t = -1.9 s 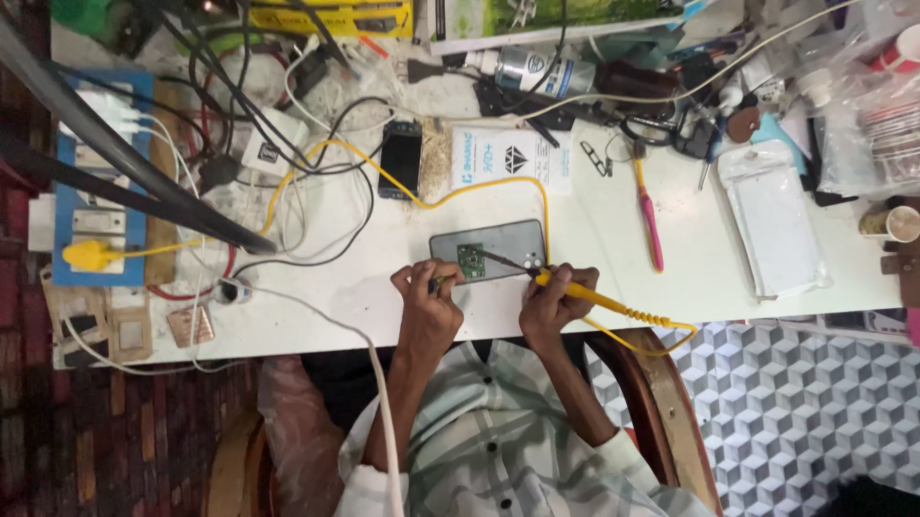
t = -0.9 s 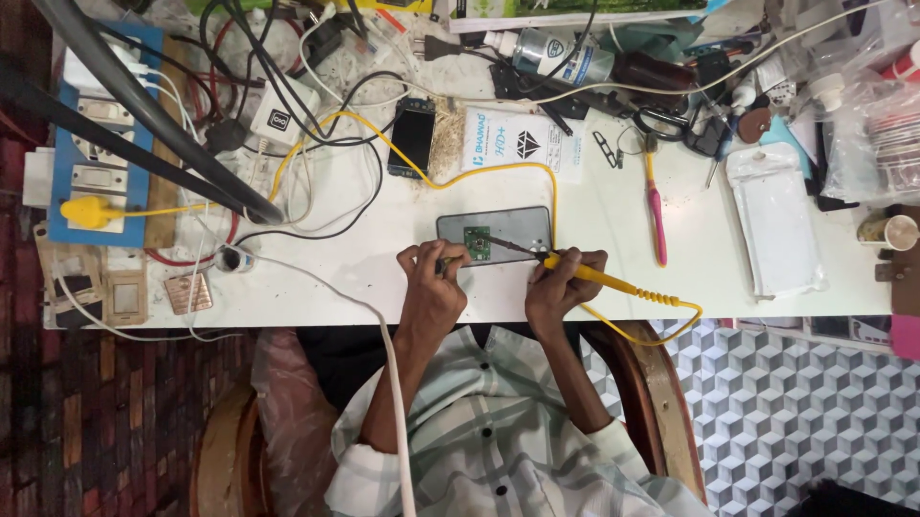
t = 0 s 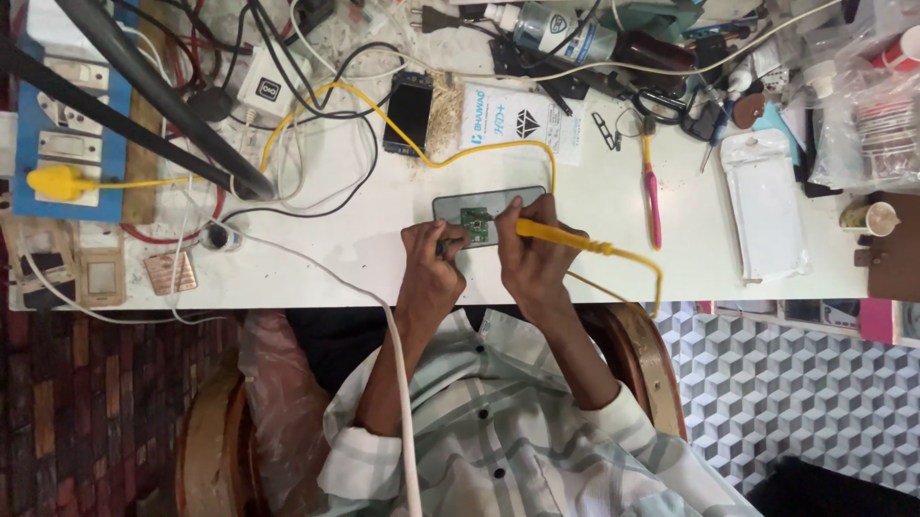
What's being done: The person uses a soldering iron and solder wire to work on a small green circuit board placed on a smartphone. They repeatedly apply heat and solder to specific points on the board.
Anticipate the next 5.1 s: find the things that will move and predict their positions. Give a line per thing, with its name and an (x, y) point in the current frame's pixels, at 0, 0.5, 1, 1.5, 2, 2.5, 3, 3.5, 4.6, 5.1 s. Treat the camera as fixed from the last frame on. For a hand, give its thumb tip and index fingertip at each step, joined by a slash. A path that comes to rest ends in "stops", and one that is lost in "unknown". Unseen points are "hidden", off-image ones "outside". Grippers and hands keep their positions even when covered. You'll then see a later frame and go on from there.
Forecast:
yellow soldering iron: (546, 233) (556, 232) (626, 244) (622, 250) (614, 247) (594, 243) (590, 240) (583, 253) (582, 228) (591, 252)
left hand: (450, 244)/(441, 219) (455, 247)/(448, 220) (454, 248)/(460, 235) (452, 252)/(456, 232) (453, 254)/(464, 249) (444, 257)/(436, 225) (447, 249)/(440, 223) (448, 249)/(443, 222) (449, 252)/(442, 227) (447, 256)/(446, 229)
right hand: (542, 211)/(525, 199) (507, 206)/(526, 226) (600, 227)/(600, 221) (599, 230)/(598, 217) (610, 230)/(592, 223) (591, 226)/(570, 230) (583, 222)/(565, 228) (568, 235)/(560, 240) (545, 207)/(547, 222) (584, 235)/(570, 238)

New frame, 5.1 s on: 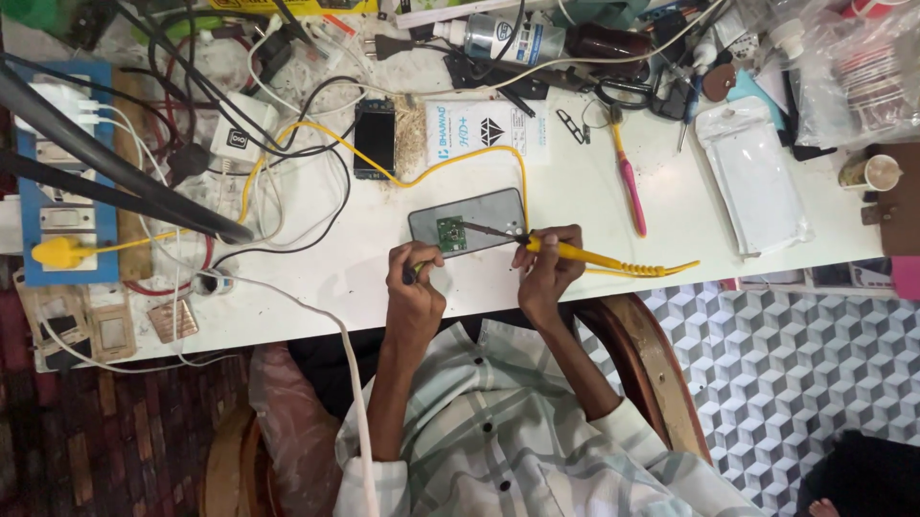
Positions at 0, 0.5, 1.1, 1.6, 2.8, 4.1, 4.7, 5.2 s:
yellow soldering iron: (563, 250) (553, 252) (545, 260) (525, 231) (561, 250) (555, 262) (545, 269) (542, 255)
small dark-handled screwdriver: (413, 270) (413, 272) (417, 276) (418, 277) (419, 274) (422, 278) (433, 285) (437, 284)
left hand: (423, 271)/(410, 246) (428, 267)/(411, 245) (425, 273)/(414, 248) (429, 270)/(418, 248) (431, 271)/(421, 243) (434, 275)/(440, 258) (434, 285)/(444, 266) (440, 282)/(451, 262)
right hand: (553, 234)/(542, 239) (538, 234)/(531, 244) (520, 239)/(521, 250) (483, 228)/(477, 216) (554, 233)/(546, 241) (537, 242)/(541, 249) (523, 245)/(526, 254) (503, 240)/(501, 227)

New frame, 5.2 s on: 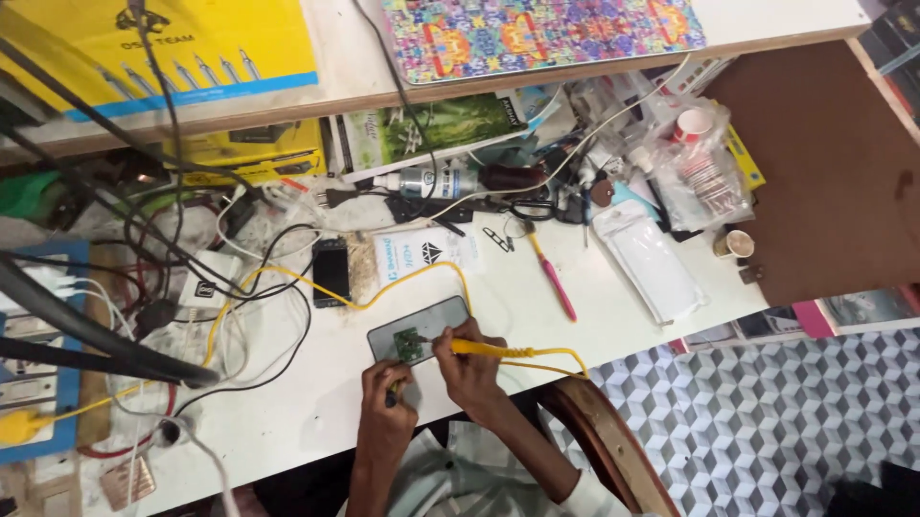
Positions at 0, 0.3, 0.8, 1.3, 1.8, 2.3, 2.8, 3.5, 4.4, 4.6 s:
yellow soldering iron: (477, 348) (468, 331) (455, 330) (468, 328) (518, 336) (503, 346) (518, 350) stops
small dark-handled screwdriver: (394, 392) (391, 392) (393, 394) (401, 390) (403, 392) (388, 383) (398, 366) (406, 377) (355, 361) (384, 356)
left hand: (397, 390)/(404, 369) (401, 395)/(408, 376) (401, 391)/(408, 372) (404, 396)/(409, 375) (402, 389)/(409, 372) (396, 376)/(389, 356) (394, 363)/(403, 336) (389, 364)/(400, 339) (378, 349)/(345, 312) (376, 348)/(354, 317)
right hand: (443, 340)/(437, 328) (436, 334)/(431, 324) (424, 332)/(435, 334) (431, 328)/(445, 331) (506, 324)/(501, 331) (484, 333)/(485, 340) (507, 335)/(506, 332) (507, 331)/(505, 332) stops

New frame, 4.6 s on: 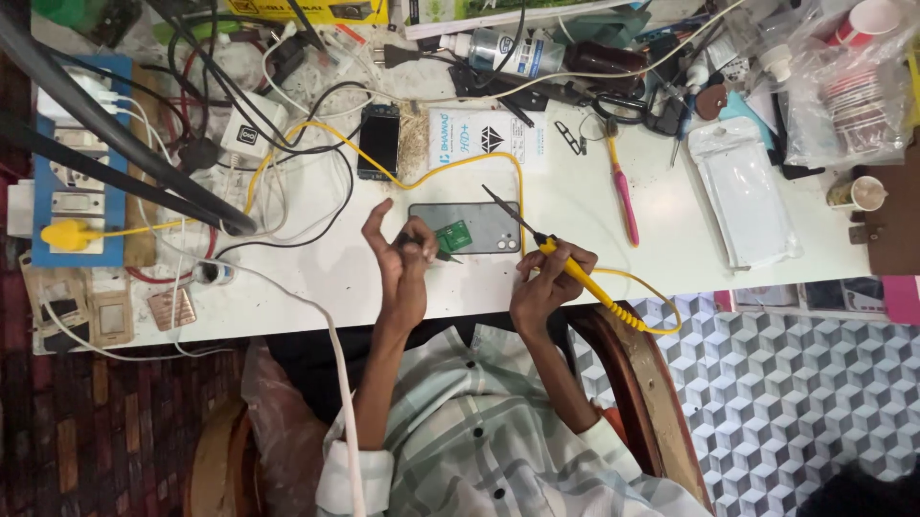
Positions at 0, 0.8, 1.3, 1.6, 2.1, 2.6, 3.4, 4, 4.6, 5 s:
yellow soldering iron: (572, 269) (569, 269) (570, 271) (595, 270) (581, 266) (587, 268) (593, 262) (586, 266) (587, 275) (584, 274)
small green circuit board: (453, 236) (458, 237) (462, 248) stops
small dark-handled screwdriver: (425, 250) hidden hidden (417, 284) (431, 328) (512, 396) (377, 250) (371, 258) (384, 241) (383, 246)
left hand: (419, 239)/(400, 202) (455, 251)/(434, 205) (467, 266)/(442, 216) (457, 288)/(417, 223) (404, 312)/(388, 289) (514, 380)/(519, 358) (379, 251)/(380, 245) (360, 255)/(359, 244) (389, 241)/(393, 232) (387, 247)/(390, 237)
right hand: (563, 247)/(559, 250) (555, 249)/(554, 242) (562, 256)/(557, 249) (586, 255)/(582, 249) (573, 248)/(567, 242) (578, 245)/(571, 241) (586, 245)/(571, 245) (579, 249)/(566, 252) (590, 262)/(569, 263) (588, 258)/(569, 261)

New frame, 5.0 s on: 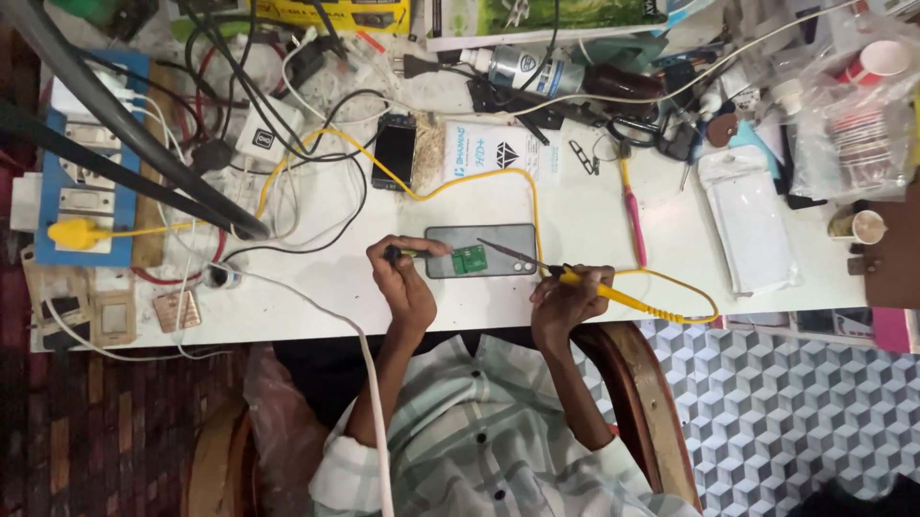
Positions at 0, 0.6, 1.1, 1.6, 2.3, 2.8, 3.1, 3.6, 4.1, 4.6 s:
yellow soldering iron: (595, 289) (585, 292) (585, 309) (592, 301) (588, 305) (587, 307) (585, 305) (581, 305) (587, 302) (598, 303)
small dark-handled screwdriver: (400, 254) (400, 251) (398, 313) (422, 281) (427, 273) (433, 274) (425, 273) (439, 279) (445, 279) (447, 275)
left hand: (404, 256)/(407, 245) (403, 247)/(406, 241) (406, 303)/(408, 298) (423, 270)/(425, 275) (431, 262)/(432, 264) (438, 266)/(438, 257) (431, 263)/(431, 263) (445, 266)/(449, 258) (449, 268)/(453, 260) (449, 267)/(456, 258)
right hand: (600, 273)/(579, 274) (583, 276)/(566, 282) (583, 294)/(570, 296) (593, 288)/(577, 286) (590, 294)/(574, 293) (589, 293)/(573, 294) (583, 290)/(570, 292) (576, 289)/(566, 290) (586, 287)/(572, 289) (600, 289)/(583, 291)

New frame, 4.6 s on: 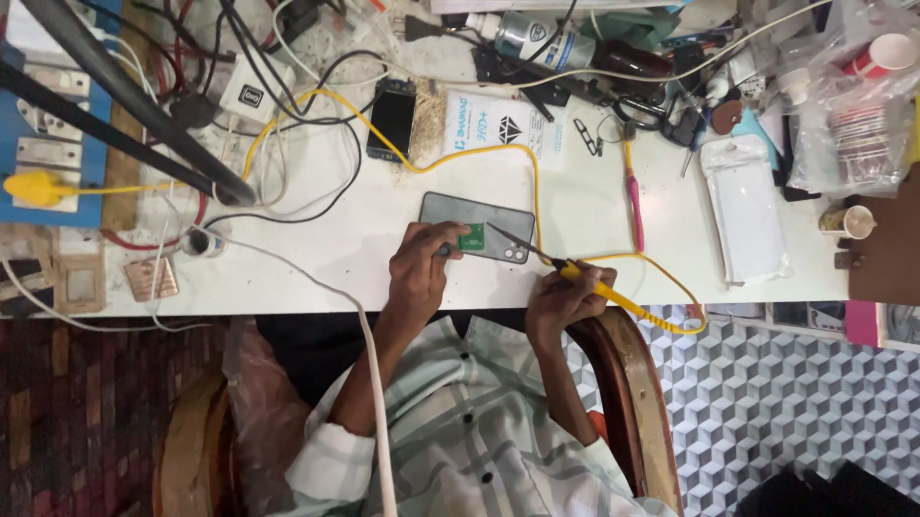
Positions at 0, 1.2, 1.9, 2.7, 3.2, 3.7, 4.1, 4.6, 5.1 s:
yellow soldering iron: (595, 284) (579, 290) (572, 292) (545, 245) (561, 240) (585, 288) (582, 292) (578, 292) (560, 297)
left hand: (446, 241)/(455, 232) (430, 238)/(436, 229) (434, 237)/(443, 229) (432, 237)/(440, 234) (433, 236)/(444, 228) (434, 240)/(445, 230) (430, 240)/(444, 233) (432, 241)/(445, 230) (451, 258)/(463, 254)
right hand: (599, 269)/(580, 271) (575, 272)/(569, 277) (572, 272)/(562, 282) (514, 231)/(508, 211) (539, 220)/(542, 246) (584, 268)/(570, 275) (580, 272)/(571, 280) (577, 272)/(569, 279) (546, 270)/(545, 286)

